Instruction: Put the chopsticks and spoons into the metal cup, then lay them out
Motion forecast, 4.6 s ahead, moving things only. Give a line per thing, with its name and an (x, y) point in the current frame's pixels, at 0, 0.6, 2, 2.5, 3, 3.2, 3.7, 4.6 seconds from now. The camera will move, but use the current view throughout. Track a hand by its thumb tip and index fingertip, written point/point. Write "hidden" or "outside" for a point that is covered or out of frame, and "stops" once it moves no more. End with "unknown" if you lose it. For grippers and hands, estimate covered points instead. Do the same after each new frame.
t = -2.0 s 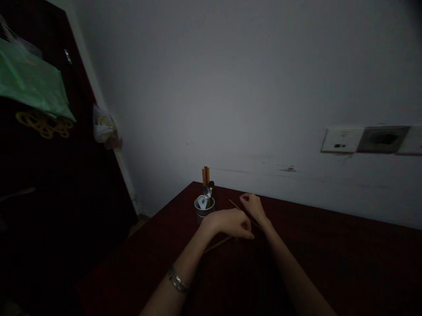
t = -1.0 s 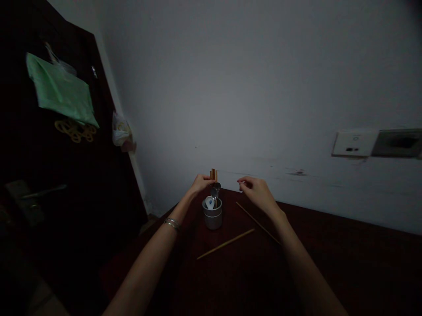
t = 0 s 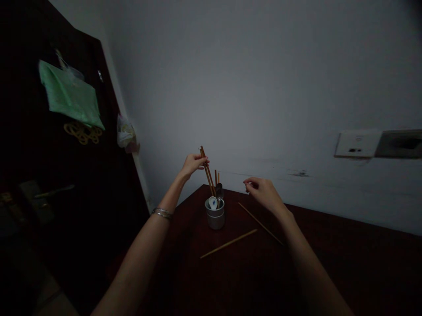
wooden chopstick: (206, 173) (223, 169) (206, 193) (208, 195) (198, 204) stops
wooden chopstick: (208, 171) (226, 166) (246, 198) (244, 198) (249, 203) stops
dark wooden chopstick: (216, 183) (216, 183) (216, 183) (216, 183) (216, 183) (216, 183) (216, 184) (209, 176)
left hand: (208, 159)/(209, 160) (225, 147)/(227, 147) (209, 200)/(208, 199) (213, 199)/(209, 199) (209, 194)/(210, 195) (208, 180)/(210, 180) (219, 181)/(220, 183) (210, 169)/(211, 170)
right hand: (247, 185)/(243, 184) (232, 184)/(229, 179) (253, 203)/(253, 207) (252, 204)/(252, 206) (248, 197)/(247, 197) (235, 182)/(233, 184) (219, 181)/(217, 183) (218, 170)/(218, 171)

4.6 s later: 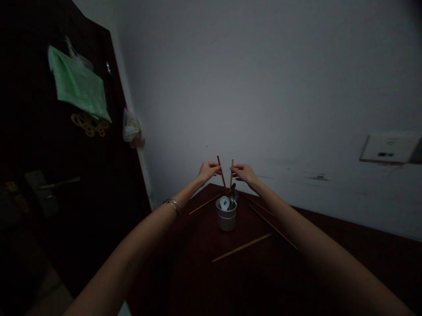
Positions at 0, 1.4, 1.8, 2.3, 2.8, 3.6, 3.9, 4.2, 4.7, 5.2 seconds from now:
dark wooden chopstick: (222, 175) (203, 157) (191, 209) (191, 255) (198, 253) (209, 250) stops
light wooden chopstick: (231, 176) (255, 157) (266, 226) (238, 286) (230, 287) (235, 283) stops
left hand: (222, 167)/(223, 169) (201, 142)/(201, 143) (200, 187)/(198, 188) (208, 227)/(207, 223) unknown
right hand: (231, 168)/(230, 169) (261, 136)/(258, 135) (248, 219)/(244, 221) (219, 311)/(216, 306) outside/(203, 305) (229, 301)/(215, 291) (243, 241)/(230, 237) (254, 203)/(246, 201) (238, 192)/(235, 193) (234, 194)/(232, 196)

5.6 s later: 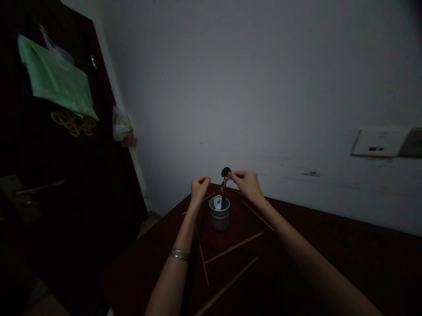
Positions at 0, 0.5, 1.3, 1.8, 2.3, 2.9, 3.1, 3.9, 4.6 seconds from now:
metal spoon: (224, 182) (229, 172) (242, 183) (231, 208) (232, 209) (232, 209) (232, 209) hidden hidden
left hand: (211, 178)/(212, 181) (231, 180)/(232, 183) (216, 174)/(220, 178) (210, 181)/(212, 186) (214, 186)/(216, 189) (215, 186)/(216, 189) (215, 187)/(217, 190) (226, 194)/(224, 196) (225, 188)/(224, 192)
right hand: (230, 174)/(228, 176) (237, 166)/(234, 166) (243, 194)/(243, 194) (234, 213)/(234, 216) (238, 213)/(236, 217) (238, 215)/(238, 217) (238, 215)/(238, 218) (222, 216)/(220, 202) (222, 219)/(221, 203)

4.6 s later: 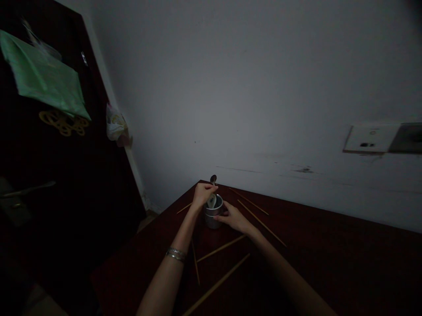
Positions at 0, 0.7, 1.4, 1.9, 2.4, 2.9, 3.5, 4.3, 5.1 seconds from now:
long thin metal spoon: (214, 186) (207, 167) (228, 184) (244, 182) (266, 199) (270, 207) stops
left hand: (218, 187)/(217, 190) (209, 165)/(211, 165) (228, 176)/(230, 178) (225, 174)/(228, 179) (221, 174)/(225, 180) (221, 175)/(225, 181) (221, 176)/(225, 181) (212, 196)/(212, 195) (214, 193)/(215, 194)
right hand: (215, 217)/(215, 201) (234, 184)/(232, 178) (227, 189)/(226, 188) (243, 186)/(242, 187) (267, 202)/(267, 203) (269, 209)/(271, 211) (267, 209)/(270, 212) (233, 202)/(230, 194) (233, 204)/(228, 201)

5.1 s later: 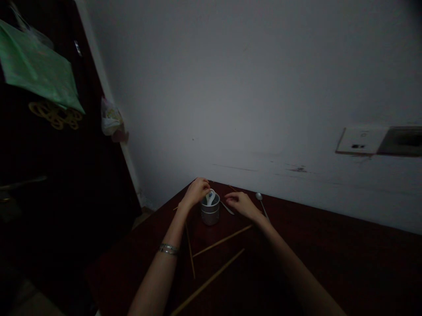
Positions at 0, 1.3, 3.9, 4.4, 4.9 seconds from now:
white ceramic spoon: (210, 197) (229, 177) (200, 184) (202, 185) (191, 187)
left hand: (210, 190)/(211, 191) (223, 172)/(223, 166) (198, 188)/(197, 191) (198, 188)/(198, 190) (185, 190)/(185, 192)
right hand: (229, 201)/(224, 198) (226, 186)/(222, 187) (269, 175)/(262, 179) stops

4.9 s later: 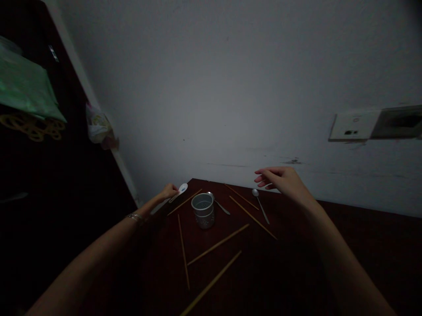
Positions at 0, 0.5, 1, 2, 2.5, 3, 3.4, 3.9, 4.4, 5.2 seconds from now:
wooden chopstick: (219, 244) (219, 244) (219, 244) (219, 244) (225, 240) (223, 256) stops
wooden chopstick: (253, 217) (253, 217) (253, 217) (253, 217) (253, 217) (253, 217) (253, 219) (246, 215) (238, 219) (238, 220)
dark wooden chopstick: (184, 250) (184, 250) (184, 250) (184, 250) (184, 250) (184, 250) (184, 252) (177, 257) (173, 260) (172, 264)
light wooden chopstick: (212, 283) (212, 283) (212, 283) (215, 290) (230, 301) outside stops
white ceramic spoon: (179, 192) (154, 240) (149, 257) (130, 296) hidden hidden hidden hidden hidden hidden
left hand: (179, 194)/(179, 195) (161, 233)/(159, 234) (163, 245)/(158, 246) (167, 237)/(162, 240) (215, 246)/(216, 245) (203, 240)/(197, 239) (186, 234)/(180, 230) (186, 240)/(183, 233) (186, 239)/(183, 235) (205, 176)/(200, 179)
right hand: (260, 171)/(255, 176) (253, 178)/(250, 182) (244, 185)/(243, 193) (236, 288)/(231, 289) (251, 311)/(243, 311) (279, 247)/(271, 240) (276, 240)/(275, 239) (270, 232)/(268, 230) (253, 241)/(252, 242) (277, 251)/(284, 266)

